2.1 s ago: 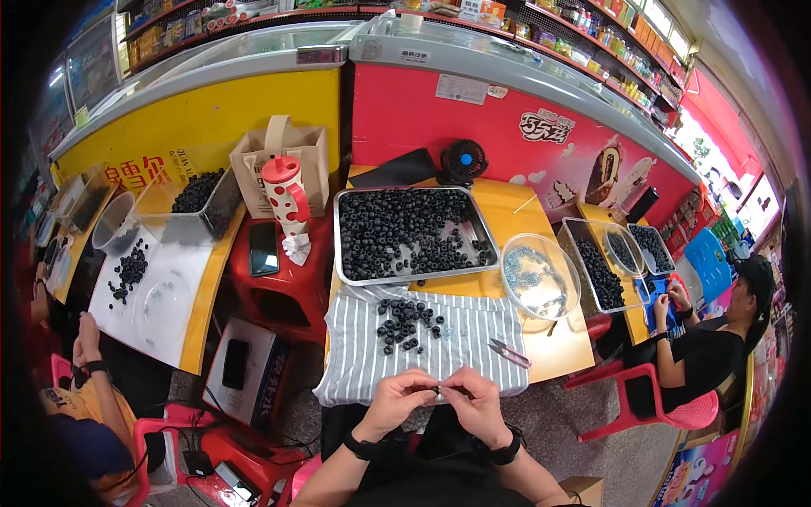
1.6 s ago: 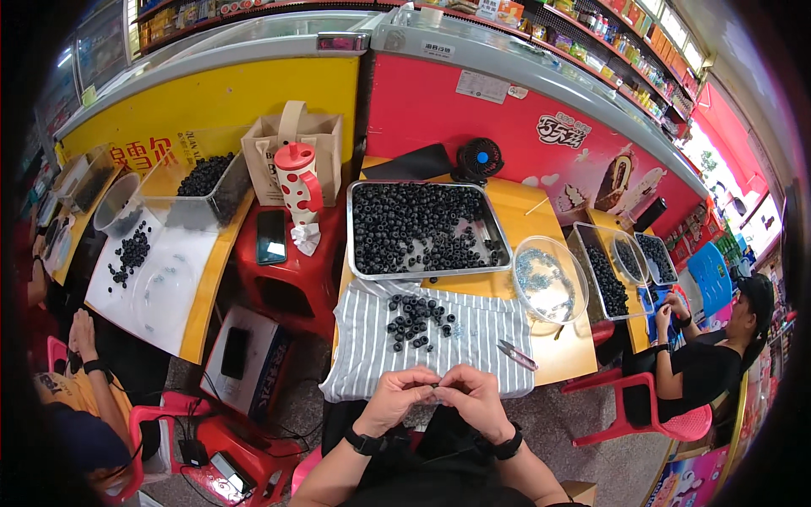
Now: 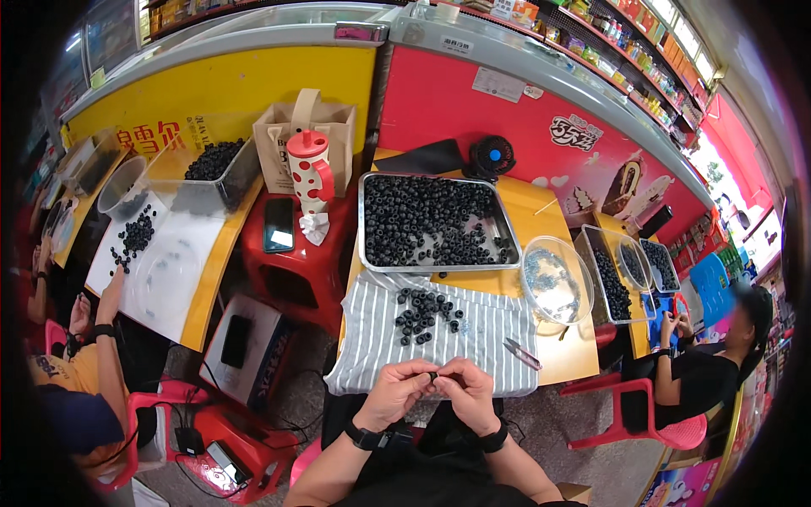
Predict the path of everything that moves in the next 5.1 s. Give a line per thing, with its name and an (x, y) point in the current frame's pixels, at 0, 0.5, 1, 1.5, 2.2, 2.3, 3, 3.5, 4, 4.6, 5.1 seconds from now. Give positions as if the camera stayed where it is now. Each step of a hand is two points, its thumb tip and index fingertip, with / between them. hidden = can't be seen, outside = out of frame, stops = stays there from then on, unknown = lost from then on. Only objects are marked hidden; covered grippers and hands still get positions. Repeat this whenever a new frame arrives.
small black plastic cap: (423, 337) (423, 337) (423, 337) (423, 337) (441, 367) (438, 373) (435, 377) (434, 377) (434, 376) (441, 373) (441, 368)
tiny dark blue metal insert: hidden hidden hidden hidden hidden hidden hidden hidden (469, 352) (454, 337) (454, 337)
right hand: (440, 378)/(440, 377) (425, 395)/(419, 383) (502, 362)/(505, 354) (545, 323)/(547, 316) (445, 367)/(450, 358) (442, 376)/(445, 366) (485, 343)/(485, 340) (476, 338)/(478, 337) (468, 354)/(470, 347) (446, 370)/(444, 364) (448, 369)/(443, 364)

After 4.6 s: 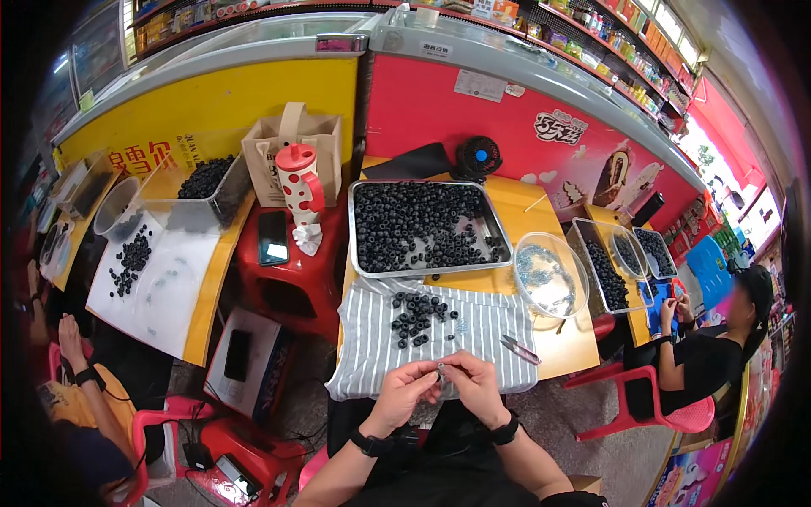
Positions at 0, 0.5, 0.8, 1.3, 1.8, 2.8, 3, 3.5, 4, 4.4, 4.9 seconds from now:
left hand: (432, 375)/(439, 366) (435, 371)/(441, 372) (436, 364)/(439, 366) (441, 363)/(439, 360) (440, 364)/(442, 358) (437, 360)/(439, 358) (439, 359)/(439, 358) stops
right hand: (444, 370)/(441, 364) (446, 369)/(441, 365) (448, 364)/(444, 357) (452, 363)/(452, 360) (459, 361)/(454, 351) (450, 365)/(450, 357) (447, 361)/(448, 355) stops

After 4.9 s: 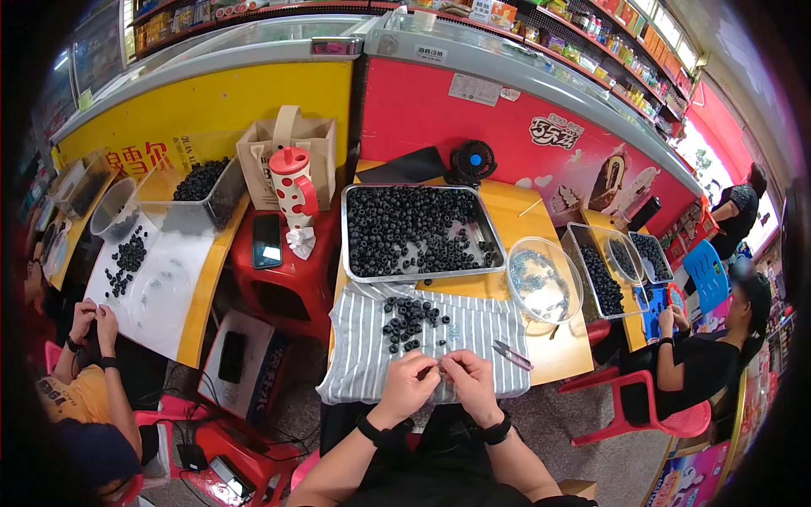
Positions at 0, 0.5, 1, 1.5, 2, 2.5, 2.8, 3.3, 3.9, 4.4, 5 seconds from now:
small black plastic cap: (435, 366) (435, 366) (433, 368) (434, 372) (436, 375) (431, 385) (432, 387) (427, 378) (424, 376) (424, 377) (421, 388)
tiny dark blue metal insert: (442, 342) (442, 342) (442, 342) (442, 342) (442, 342) (442, 342) (442, 342) (442, 342) (433, 379) hidden hidden
left hand: (435, 369)/(437, 365) (434, 368)/(435, 364) (433, 370)/(435, 368) (437, 362)/(437, 360) (431, 375)/(437, 370) (424, 382)/(432, 376) (426, 385)/(435, 379) (420, 380)/(430, 370) (415, 375)/(426, 368) (417, 377)/(425, 368) (415, 385)/(423, 359)
right hand: (445, 364)/(442, 361) (445, 368)/(445, 363) (449, 369)/(450, 366) (457, 361)/(454, 356) (455, 374)/(454, 373) (439, 392)/(440, 390) (437, 391)/(438, 388) (446, 349)/(449, 348) (441, 380)/(441, 374) (433, 385)/(433, 381) (425, 397)/(418, 377)

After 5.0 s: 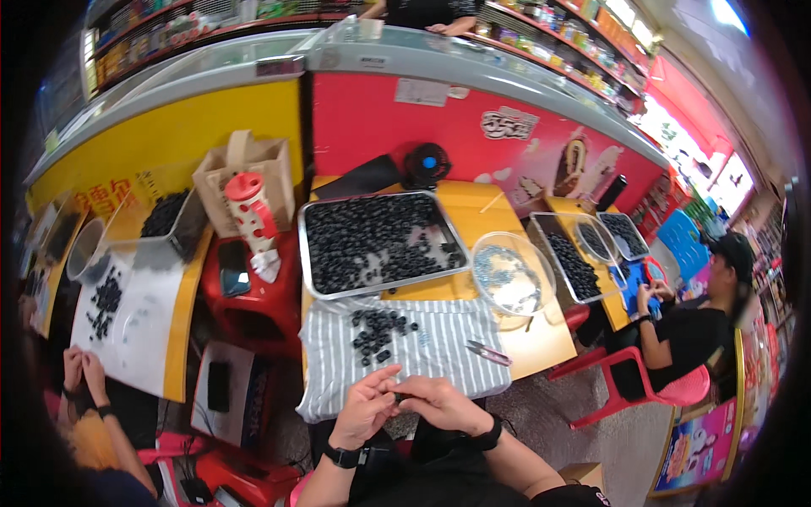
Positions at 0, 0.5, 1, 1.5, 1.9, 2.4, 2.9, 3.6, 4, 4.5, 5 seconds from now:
small black plastic cap: (383, 356) (383, 356) (383, 356) (387, 355) (402, 388) (399, 387) (400, 388) (403, 392) (394, 387) stops
left hand: (393, 394)/(398, 368) (390, 388)/(398, 371) (396, 387)/(408, 380) (397, 385)/(406, 387) (394, 389)/(404, 376) (392, 389)/(399, 381) (396, 393)/(402, 382) (396, 395)/(404, 385) (387, 388)/(396, 378) stops
right hand: (404, 405)/(393, 386) (409, 401)/(405, 390) (580, 288)/(582, 285) (396, 359)/(398, 353) (408, 394)/(403, 382) (422, 366)/(422, 361) (406, 393)/(410, 393) (403, 397)/(408, 393) (415, 363)/(415, 355) (410, 335)/(412, 333) (416, 388)/(412, 381)

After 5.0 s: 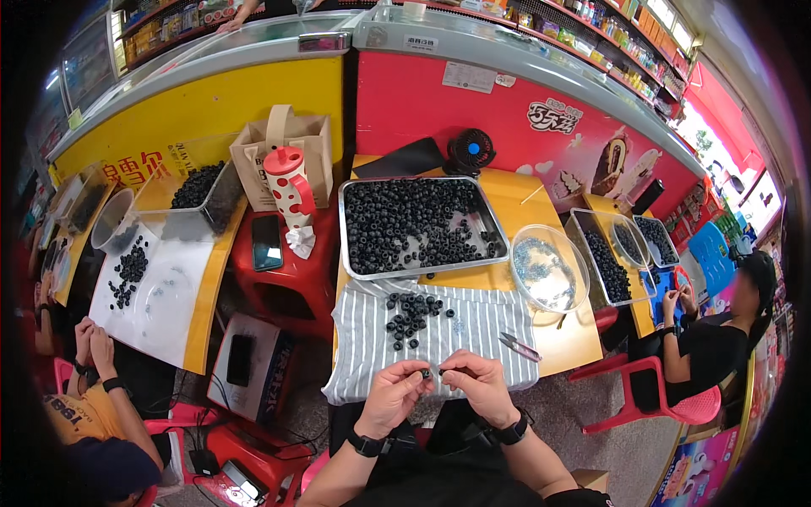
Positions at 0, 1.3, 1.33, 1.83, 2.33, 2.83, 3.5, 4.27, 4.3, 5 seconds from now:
small black plastic cap: (413, 343) (413, 343) (413, 343) (413, 343) (413, 343) (432, 378) (428, 374) (426, 369) (427, 369) (428, 377)
left hand: (417, 374)/(426, 365) (422, 390)/(429, 364) (420, 389)/(428, 364) (416, 377)/(428, 360) (420, 382)/(428, 385) (420, 371)/(432, 361) (420, 374)/(427, 363) (416, 367)/(425, 362) (417, 367)/(425, 362) (417, 376)/(426, 366)
right hand: (446, 377)/(442, 370) (426, 401)/(423, 391) (424, 400)/(422, 392) (604, 287)/(610, 281) (436, 359)/(434, 347) (435, 385)/(436, 373) (465, 342)/(465, 337) (434, 377)/(439, 373) (432, 378)/(437, 374) (434, 368)/(437, 370)

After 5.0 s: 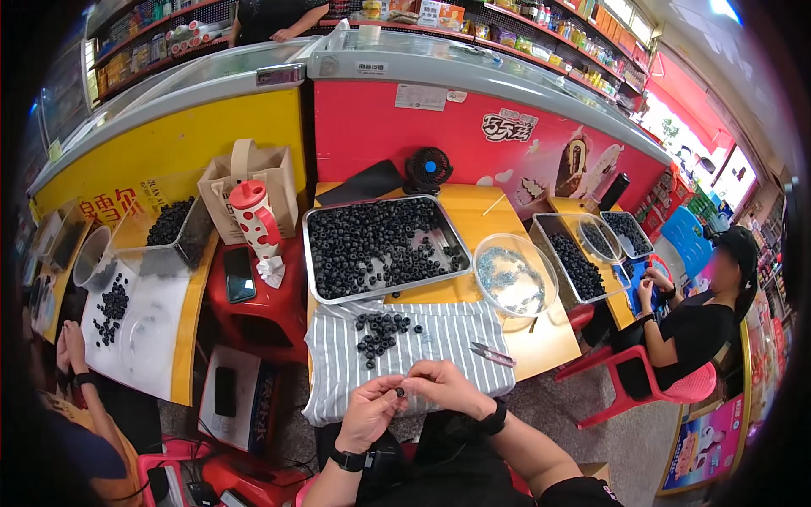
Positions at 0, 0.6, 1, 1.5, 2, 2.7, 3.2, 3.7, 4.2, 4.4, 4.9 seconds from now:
left hand: (391, 392)/(399, 381) (391, 391)/(400, 381) (390, 389)/(399, 380) (392, 387)/(398, 379) (395, 391)/(399, 375) (392, 389)/(396, 379) (393, 390)/(395, 378) (387, 395)/(389, 373) (387, 388)/(393, 370) (385, 386)/(393, 372) (263, 449)/(277, 445)
right hand: (406, 383)/(410, 384) (404, 334)/(410, 328) (421, 378)/(421, 373) (412, 395)/(409, 389) (408, 397)/(402, 384) (405, 395)/(407, 391) (408, 397)/(405, 388) (399, 404)/(388, 389) (478, 363)/(479, 350) (577, 286)/(584, 275) (542, 395)/(539, 385)

